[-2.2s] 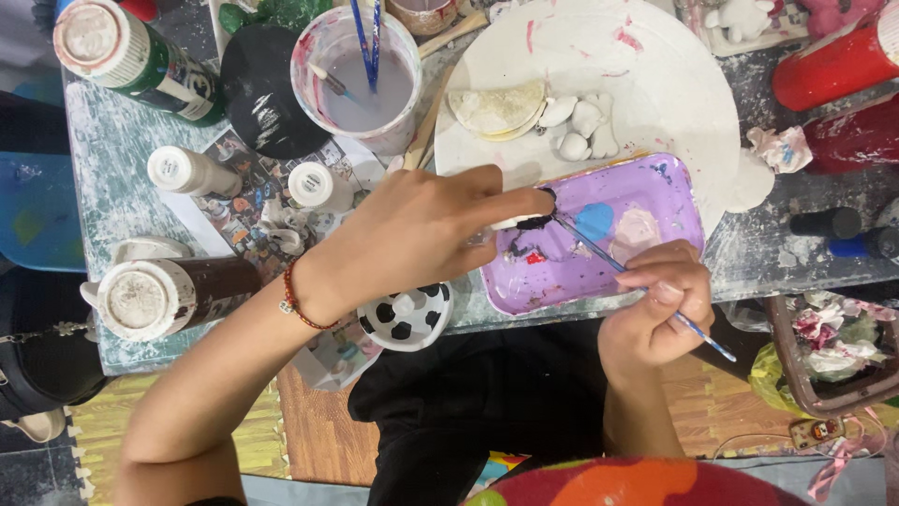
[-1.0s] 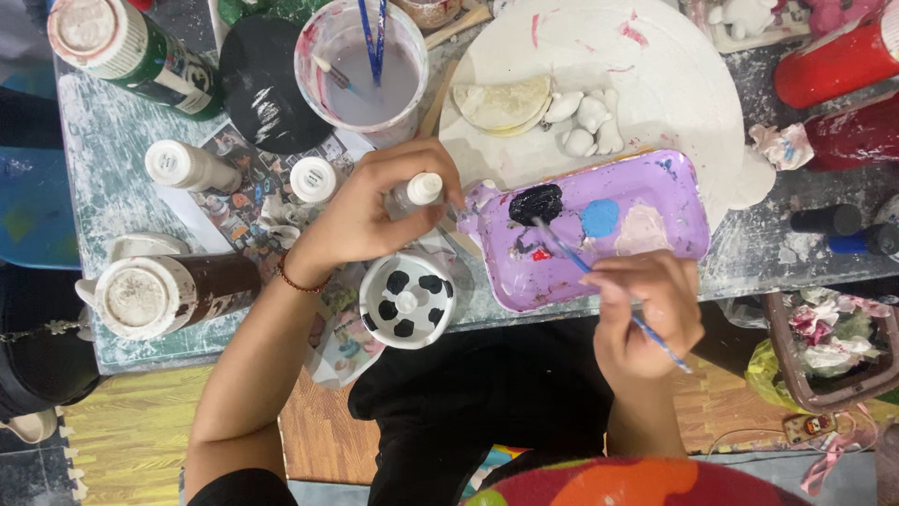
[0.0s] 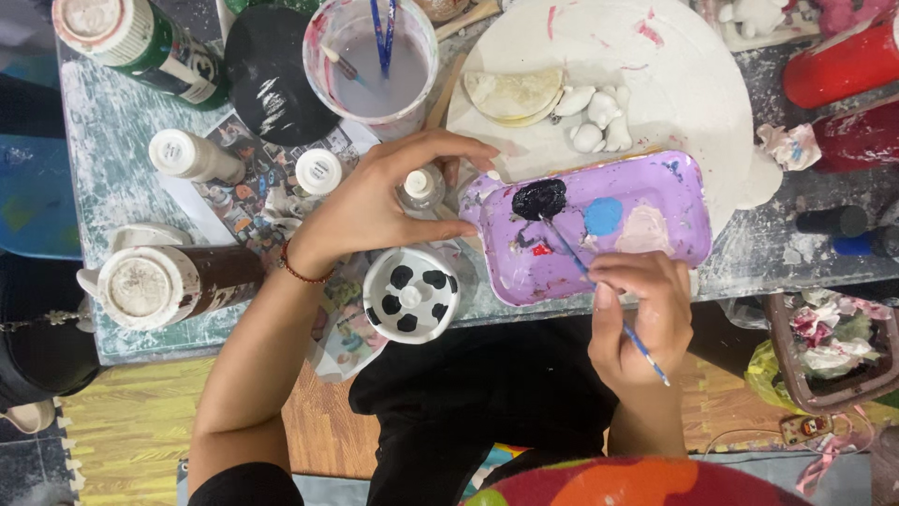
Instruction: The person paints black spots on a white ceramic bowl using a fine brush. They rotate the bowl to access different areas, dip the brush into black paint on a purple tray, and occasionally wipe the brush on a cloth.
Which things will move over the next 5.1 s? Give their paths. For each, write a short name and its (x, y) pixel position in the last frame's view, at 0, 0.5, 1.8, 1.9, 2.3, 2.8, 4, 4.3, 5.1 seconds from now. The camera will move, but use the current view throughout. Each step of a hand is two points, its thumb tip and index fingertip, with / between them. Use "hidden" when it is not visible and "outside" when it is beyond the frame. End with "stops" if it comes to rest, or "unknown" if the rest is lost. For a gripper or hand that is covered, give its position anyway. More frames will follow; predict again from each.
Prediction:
fine blue paintbrush: (605, 297) (610, 304) (611, 302) (613, 293) (613, 294) (620, 291) (617, 293) (640, 293) (628, 283)
left hand: (472, 238)/(492, 155) (474, 250)/(491, 163) (474, 251)/(489, 179) stops
right hand: (598, 273)/(607, 274) (604, 283)/(615, 285) (606, 276)/(620, 284) (614, 271)/(622, 278) (605, 272)/(623, 283) (617, 271)/(627, 280) (614, 271)/(622, 277) (648, 273)/(655, 275) (622, 260)/(633, 272)

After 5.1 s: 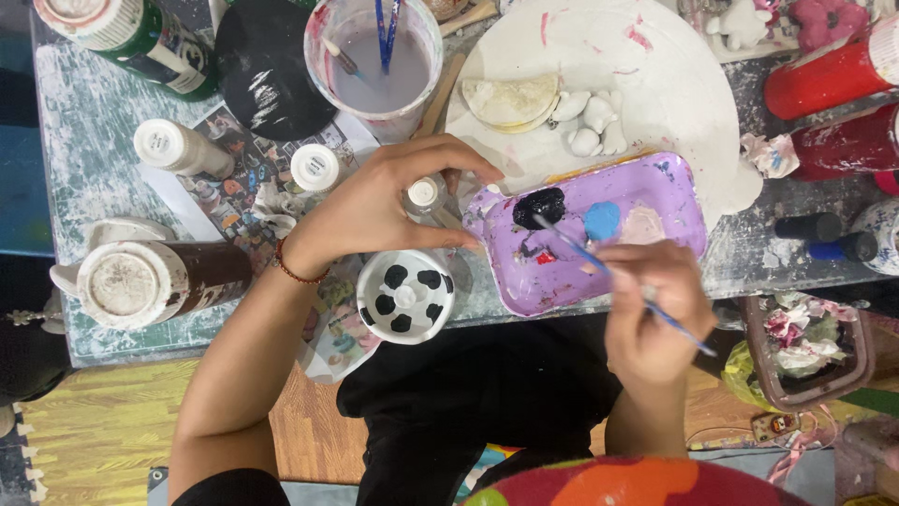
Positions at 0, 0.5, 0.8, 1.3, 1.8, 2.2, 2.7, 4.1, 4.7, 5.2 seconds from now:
fine blue paintbrush: (624, 284) (632, 284) (635, 280) (633, 284) (637, 296) (626, 287) (630, 290) (606, 287) (607, 279) (617, 276)
right hand: (618, 261)/(629, 273) (628, 252)/(637, 266) (632, 254)/(641, 271) (628, 256)/(645, 265) (639, 267)/(642, 278) (624, 264)/(639, 271) (629, 259)/(635, 268) (601, 263)/(613, 275) (600, 252)/(612, 268) (616, 246)/(630, 264)

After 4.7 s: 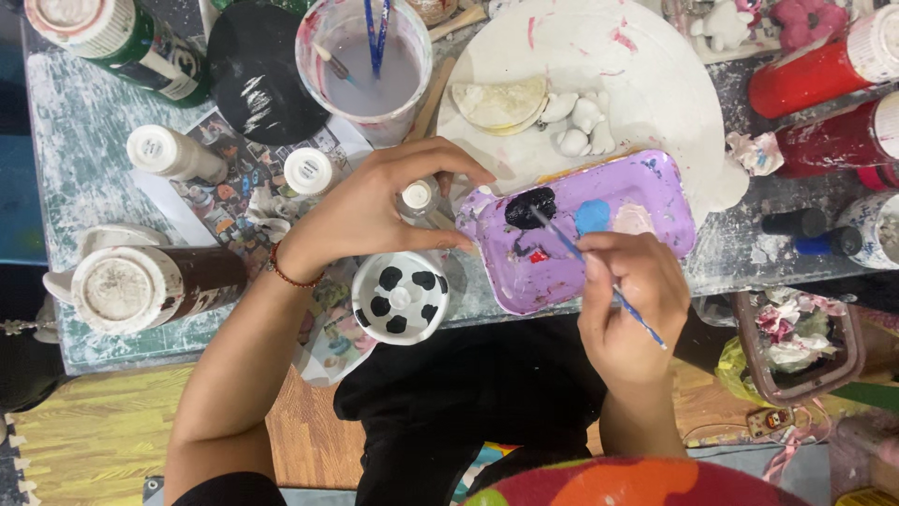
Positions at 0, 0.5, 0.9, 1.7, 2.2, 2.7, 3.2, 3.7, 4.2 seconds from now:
fine blue paintbrush: (598, 277) (608, 274) (631, 274) (619, 272) (624, 276) (619, 274) (612, 262) (635, 260) (632, 257)
right hand: (591, 251)/(603, 266) (607, 244)/(621, 261) (624, 242)/(630, 259) (608, 250)/(625, 254) (617, 251)/(632, 255) (603, 243)/(616, 255) (584, 228)/(602, 246) (615, 224)/(618, 247) (613, 222)/(614, 249)

